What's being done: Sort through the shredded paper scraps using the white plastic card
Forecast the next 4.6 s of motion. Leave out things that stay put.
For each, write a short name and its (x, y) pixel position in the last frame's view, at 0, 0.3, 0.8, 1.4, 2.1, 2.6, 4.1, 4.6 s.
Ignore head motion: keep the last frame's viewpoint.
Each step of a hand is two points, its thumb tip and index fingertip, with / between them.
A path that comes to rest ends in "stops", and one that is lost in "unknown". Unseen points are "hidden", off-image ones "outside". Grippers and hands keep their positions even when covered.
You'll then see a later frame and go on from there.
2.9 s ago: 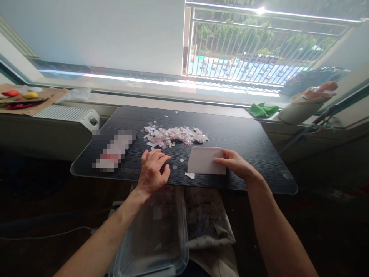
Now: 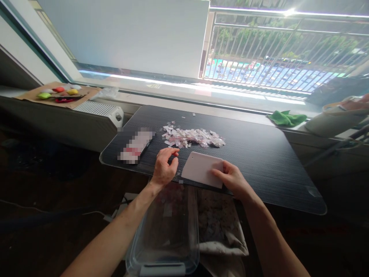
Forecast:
white plastic card: (202, 169) (199, 173) (222, 141) (217, 156) (225, 156) (241, 184) (234, 168) (221, 155)
small white paper scrap: hidden hidden hidden hidden (193, 160) (193, 160) (193, 160) (201, 159)
left hand: (174, 157)/(179, 152) (174, 157)/(179, 152) (173, 156)/(177, 150) (174, 157)/(178, 150) (176, 158)/(180, 153) (177, 159)/(182, 154) (195, 193)/(206, 190) (184, 165)/(188, 162)
right hand: (210, 172)/(211, 169) (206, 175)/(207, 173) (227, 144)/(228, 143) (225, 159)/(226, 160) (232, 161)/(234, 162) (249, 185)/(250, 184) (242, 171)/(243, 168) (229, 158)/(231, 159)

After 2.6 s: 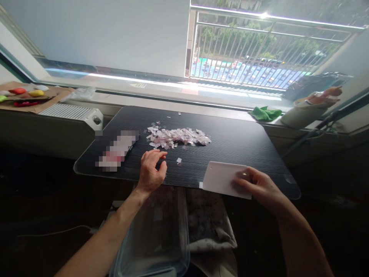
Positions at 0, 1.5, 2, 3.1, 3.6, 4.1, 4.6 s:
white plastic card: (227, 179) (220, 165) (208, 153) (200, 146) (206, 156) (212, 159) (215, 170)
small white paper scrap: (179, 161) (179, 161) (188, 159) (199, 172) (199, 172) (199, 172) (207, 186)
left hand: (164, 161)/(168, 155) (183, 193)/(194, 189) (171, 166)/(175, 162) (169, 164)/(173, 160) stops
right hand: (234, 180)/(236, 179) (227, 167)/(228, 164) (215, 156)/(217, 156) (206, 150)/(208, 149) (214, 158)/(216, 157) (219, 160)/(220, 158) (223, 170)/(221, 167)

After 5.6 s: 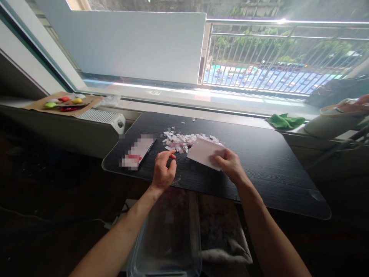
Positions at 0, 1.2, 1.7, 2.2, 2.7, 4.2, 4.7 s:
white plastic card: (205, 153) (204, 171) (200, 174) (209, 177) (197, 186) (213, 152) (210, 154)
right hand: (211, 156)/(213, 154) (211, 174)/(212, 172) (209, 177)/(209, 176) (217, 179)/(217, 178) (206, 187)/(207, 188) (218, 155)/(216, 153) (218, 158)/(216, 156)

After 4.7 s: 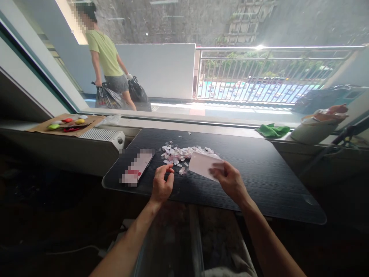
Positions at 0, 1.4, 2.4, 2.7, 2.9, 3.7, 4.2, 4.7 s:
white plastic card: (206, 165) (202, 182) (203, 174) (204, 177) (208, 177) (212, 186) (208, 194) (195, 181)
right hand: (213, 169)/(211, 167) (208, 184)/(208, 182) (208, 176)/(208, 173) (210, 179)/(210, 177) (214, 179)/(214, 177) (218, 188)/(219, 187) (216, 193)/(216, 191) (202, 182)/(202, 180)

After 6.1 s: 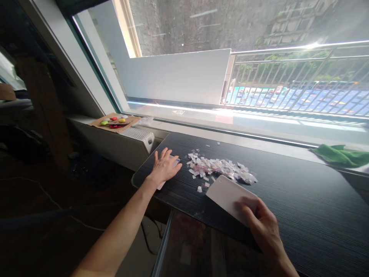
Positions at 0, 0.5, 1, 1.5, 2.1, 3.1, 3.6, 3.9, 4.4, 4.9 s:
white plastic card: (231, 199) (232, 199) (232, 200) (233, 200) (233, 200) (234, 198) (224, 194) (218, 187) (270, 211) (256, 212)
small white paper scrap: (199, 189) (199, 189) (199, 189) (199, 189) (199, 189) (199, 189) (199, 189) (196, 191) (235, 222) (233, 228)
left hand: (180, 164)/(179, 159) (165, 174)/(163, 172) (163, 174)/(163, 166) (160, 178)/(160, 169) (166, 172)/(166, 166) (173, 180)/(177, 173) (188, 186)/(191, 183) (188, 187)/(191, 185) (190, 187)/(194, 187) (193, 187)/(196, 184)
right hand: (240, 203)/(239, 200) (241, 203)/(240, 200) (241, 204)/(241, 200) (242, 205)/(240, 202) (241, 205)/(240, 201) (243, 202)/(243, 199) (233, 198)/(234, 198) (226, 194)/(226, 192) (284, 217)/(283, 214) (267, 216)/(264, 211)

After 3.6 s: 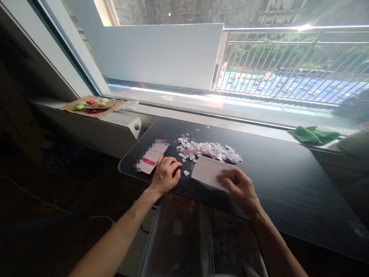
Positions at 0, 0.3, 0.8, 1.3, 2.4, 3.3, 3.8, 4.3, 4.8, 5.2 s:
white plastic card: (213, 173) (207, 167) (252, 184) (240, 186) (221, 167) (218, 163) (215, 172) (225, 174) (210, 172) (238, 187)
small white paper scrap: (186, 172) (186, 173) (221, 196) (220, 201) hidden hidden hidden hidden hidden hidden
left hand: (178, 169)/(182, 166) (178, 169)/(181, 167) (180, 169)/(184, 169) (183, 169)/(186, 167) (186, 172)/(193, 170) (181, 167)/(185, 163) (181, 166)/(185, 163) stops
right hand: (221, 176)/(221, 176) (214, 172)/(215, 171) (263, 187)/(262, 185) (249, 188)/(247, 185) (229, 170)/(229, 167) (226, 166)/(228, 164) (224, 173)/(224, 171) (231, 175)/(232, 172) (218, 171)/(219, 169) (247, 186)/(245, 183)

